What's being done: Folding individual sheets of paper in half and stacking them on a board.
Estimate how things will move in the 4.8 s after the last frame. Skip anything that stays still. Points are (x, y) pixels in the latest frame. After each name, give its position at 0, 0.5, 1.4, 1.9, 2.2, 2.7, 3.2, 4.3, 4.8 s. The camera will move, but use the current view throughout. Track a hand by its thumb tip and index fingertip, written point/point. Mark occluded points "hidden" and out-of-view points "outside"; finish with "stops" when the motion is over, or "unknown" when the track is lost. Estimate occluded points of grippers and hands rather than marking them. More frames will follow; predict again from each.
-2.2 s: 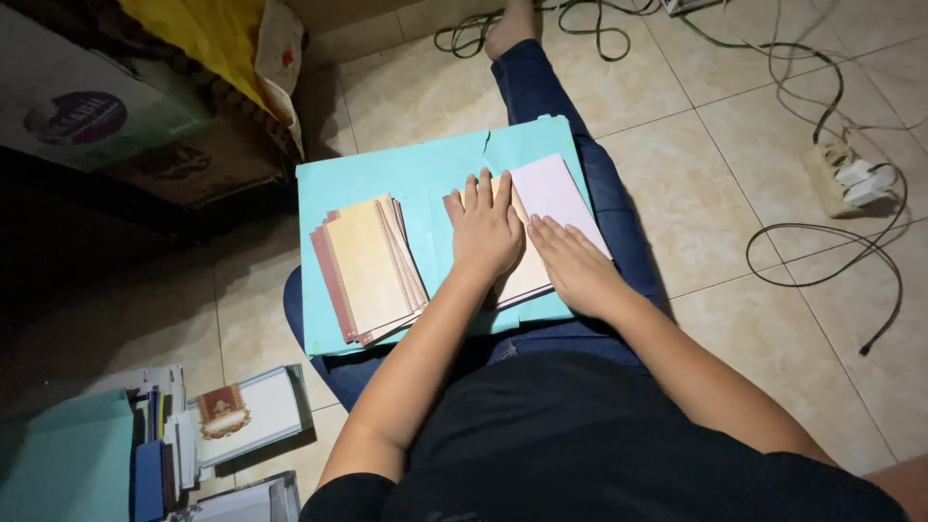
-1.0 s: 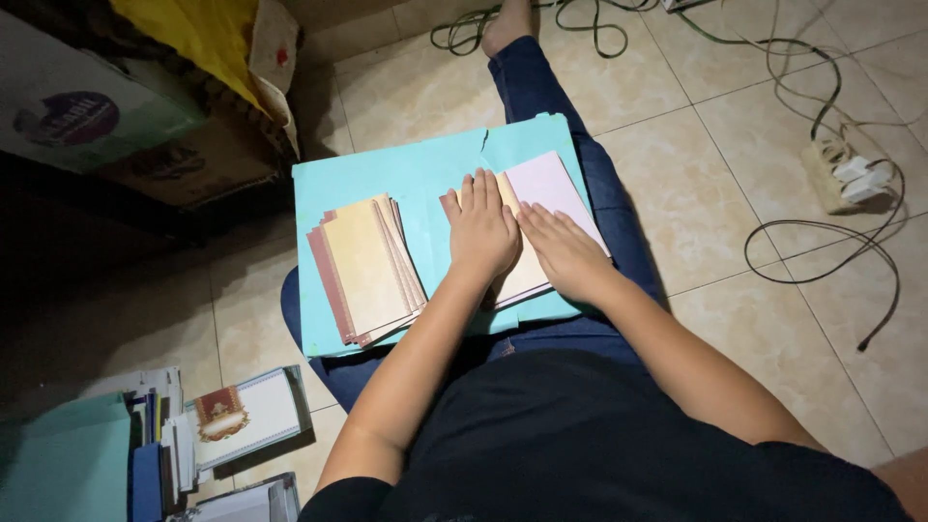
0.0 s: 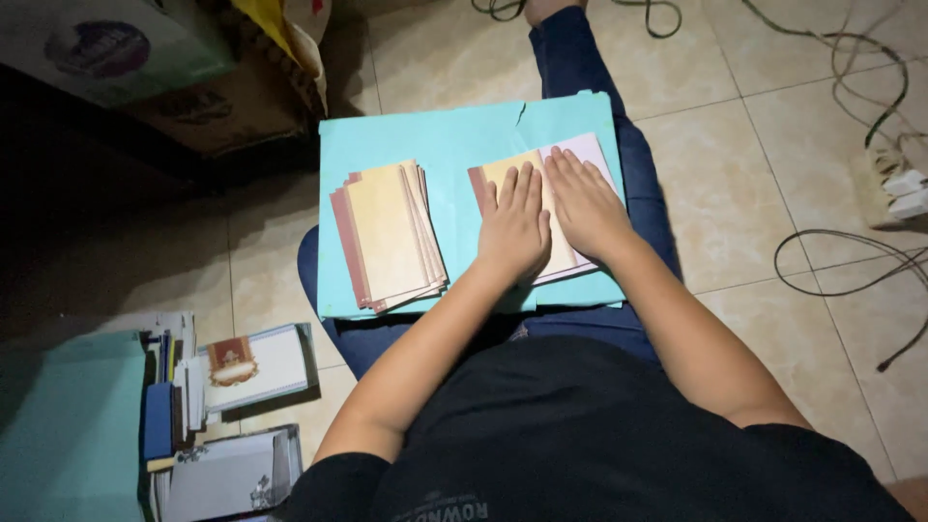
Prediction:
cream and pink paper sheet with maroon border: (522, 218) (521, 216) (440, 225) (390, 237) stops
cream and pink paper sheet with maroon border: (563, 200) (563, 200) (563, 200) (563, 200) (563, 200) (568, 198) (537, 208) (538, 223) (535, 219)
left hand: (546, 213)/(537, 176) (548, 222)/(537, 181) (448, 286)/(476, 242) (519, 234)/(509, 210) (570, 224)/(563, 184) (528, 194)/(534, 162) (538, 204)/(529, 164) (535, 187)/(521, 153) (535, 188)/(522, 153)
right hand: (557, 193)/(545, 161) (556, 194)/(541, 161) (583, 208)/(619, 175) (577, 220)/(620, 191) (580, 223)/(618, 184) (564, 223)/(555, 200) (560, 236)/(549, 203) (564, 212)/(534, 180) (565, 220)/(538, 186)

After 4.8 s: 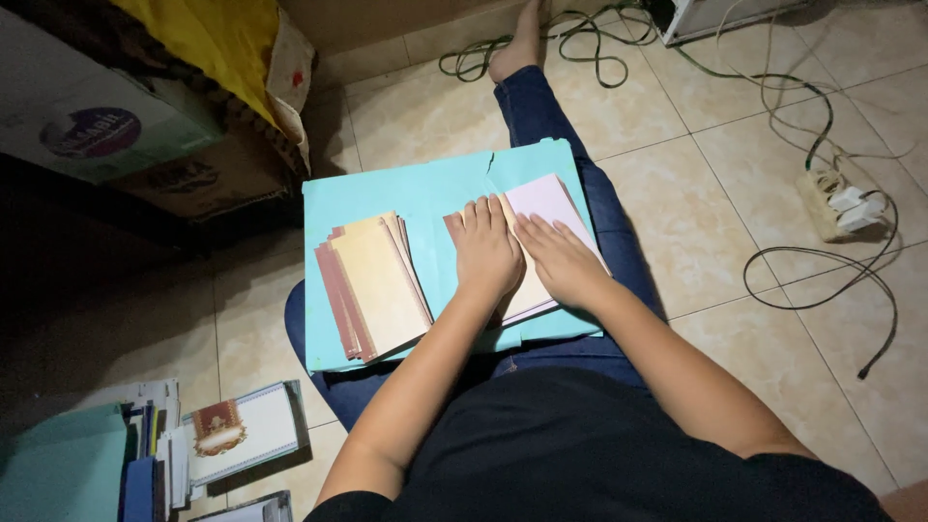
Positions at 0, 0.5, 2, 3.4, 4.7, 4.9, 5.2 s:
cream and pink paper sheet with maroon border: (500, 261) (500, 261) (501, 261) (501, 261) (498, 261) (498, 262) (496, 292)
left hand: (508, 230)/(493, 200) (508, 232)/(493, 200) (510, 228)/(499, 200) (507, 228)/(499, 199) (504, 228)/(489, 201) (506, 234)/(496, 202) (540, 354)/(531, 280)
right hand: (540, 257)/(512, 228) (545, 268)/(517, 238) (527, 235)/(503, 208) (527, 246)/(509, 216) (526, 239)/(508, 211) (536, 242)/(518, 218) (538, 240)/(523, 229)

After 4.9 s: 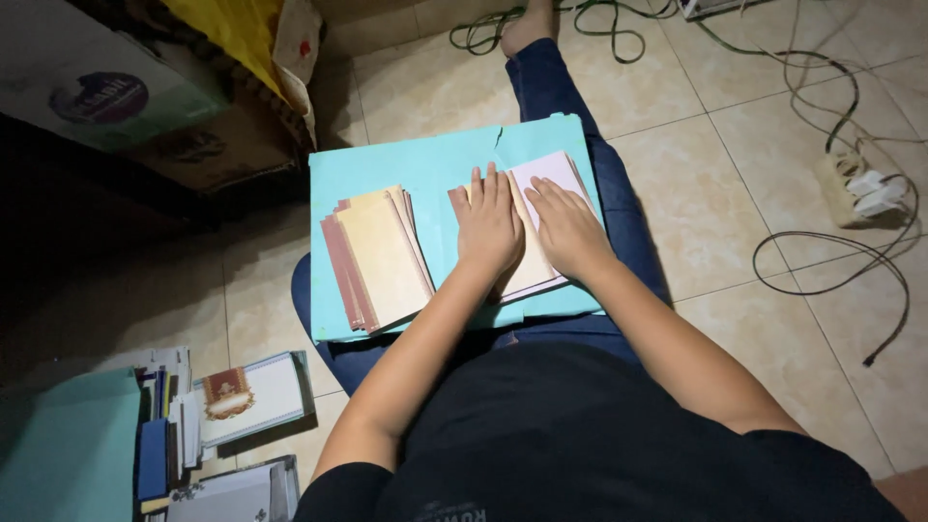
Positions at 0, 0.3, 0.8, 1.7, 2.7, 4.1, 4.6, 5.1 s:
cream and pink paper sheet with maroon border: (503, 236) (500, 266) (451, 250) (380, 256) stops
cream and pink paper sheet with maroon border: (539, 218) (539, 218) (539, 218) (539, 218) (522, 224) (502, 237) stops
left hand: (512, 207)/(503, 175) (543, 329)/(536, 255) (430, 304)/(451, 259) (537, 244)/(528, 206) (522, 220)/(535, 219) (514, 222)/(478, 178) (511, 197)/(497, 168) (509, 198)/(494, 169)
right hand: (542, 217)/(525, 192) (545, 215)/(530, 204) (541, 219)/(535, 211) (547, 231)/(542, 208) (530, 271)/(522, 225) (537, 249)/(526, 216) (550, 253)/(522, 221) (541, 230)/(509, 199)

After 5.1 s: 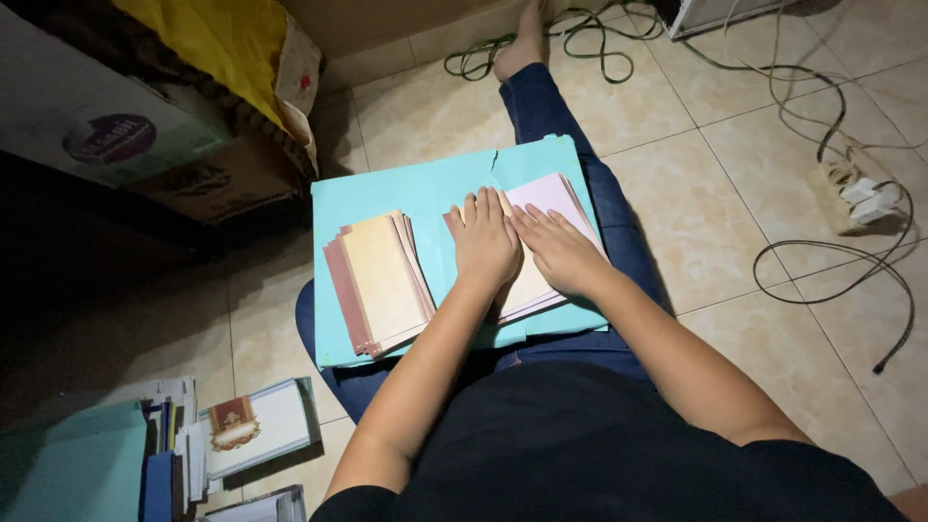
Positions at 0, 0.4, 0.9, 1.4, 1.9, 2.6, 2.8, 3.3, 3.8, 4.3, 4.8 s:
right hand: (540, 250)/(507, 220) (534, 243)/(511, 214) (548, 265)/(519, 235) (549, 268)/(524, 237) (527, 230)/(499, 205) (546, 274)/(525, 244) (534, 249)/(511, 220) (534, 241)/(503, 216) (545, 262)/(515, 236) (542, 257)/(512, 232) (531, 244)/(508, 216)

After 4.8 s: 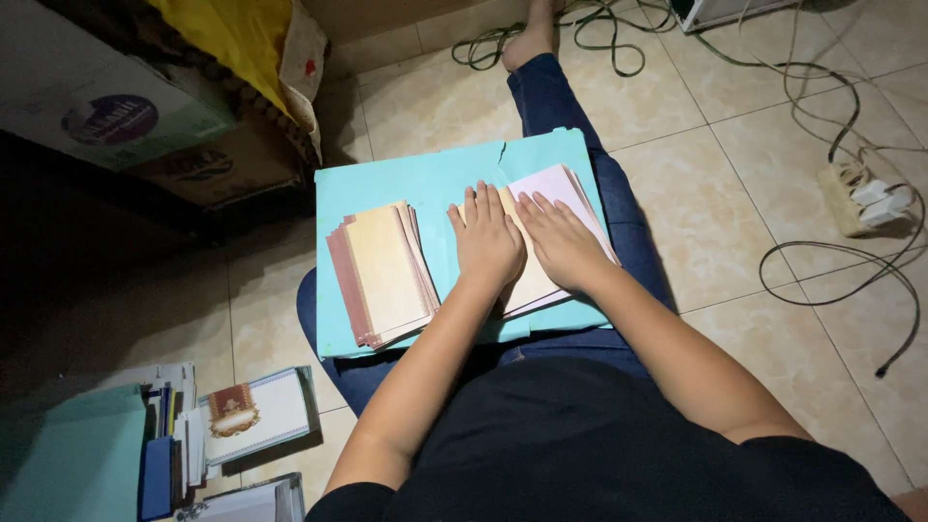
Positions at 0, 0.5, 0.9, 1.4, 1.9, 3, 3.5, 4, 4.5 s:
cream and pink paper sheet with maroon border: (506, 251) (502, 251) (503, 267) (393, 257) (378, 276) stops
cream and pink paper sheet with maroon border: (545, 223) (545, 223) (545, 223) (545, 223) (545, 223) (525, 232) (507, 239) (502, 245) (503, 247)
left hand: (508, 218)/(492, 190) (529, 250)/(512, 214) (547, 335)/(548, 269) (414, 309)/(426, 276) (510, 269)/(510, 243) (541, 222)/(535, 204) (504, 229)/(497, 190) (520, 212)/(513, 185) (511, 212)/(497, 185)
right hand: (536, 238)/(514, 208) (526, 219)/(505, 194) (532, 210)/(514, 186) (545, 232)/(540, 214) (565, 251)/(595, 227) (539, 279)/(546, 234) (538, 260)/(526, 234) (554, 269)/(530, 239) (549, 253)/(522, 225)

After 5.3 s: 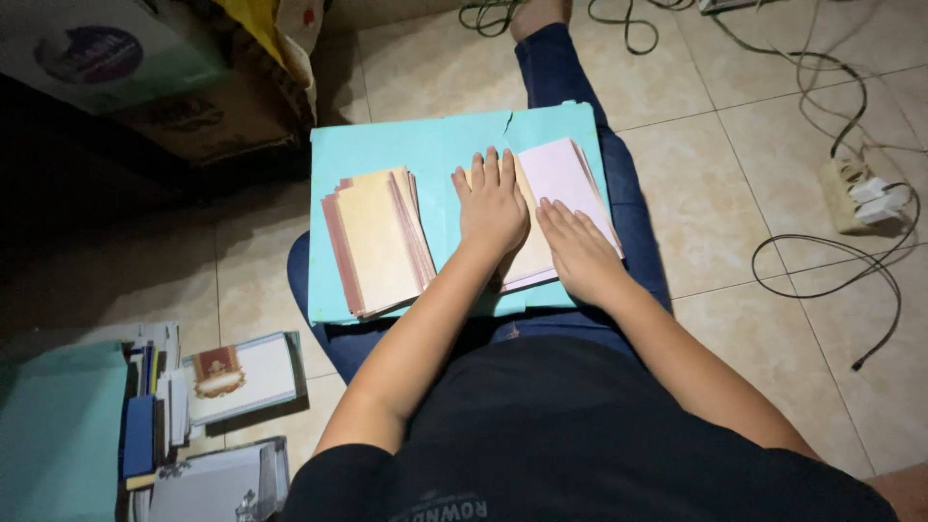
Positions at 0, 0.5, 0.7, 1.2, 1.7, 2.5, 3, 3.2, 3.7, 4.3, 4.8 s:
cream and pink paper sheet with maroon border: (505, 223) (506, 224) (506, 225) (506, 223) (506, 222) (508, 225) (505, 222) (503, 223) (494, 251) (378, 241) (374, 243)
left hand: (514, 184)/(507, 154) (517, 185)/(510, 155) (519, 186)/(508, 156) (517, 184)/(502, 156) (512, 184)/(498, 157) (514, 185)/(500, 158) (532, 218)/(516, 182) (534, 228)/(520, 190) (525, 320)/(539, 252) (415, 276)/(434, 252) (532, 236)/(534, 199)
right hand: (555, 246)/(537, 214) (551, 234)/(531, 202) (554, 239)/(535, 207) (553, 235)/(526, 205) (537, 204)/(517, 174) (532, 195)/(514, 166) (532, 190)/(512, 162) (532, 185)/(510, 157) (557, 207)/(545, 187) (551, 209)/(543, 188) (556, 209)/(561, 184)

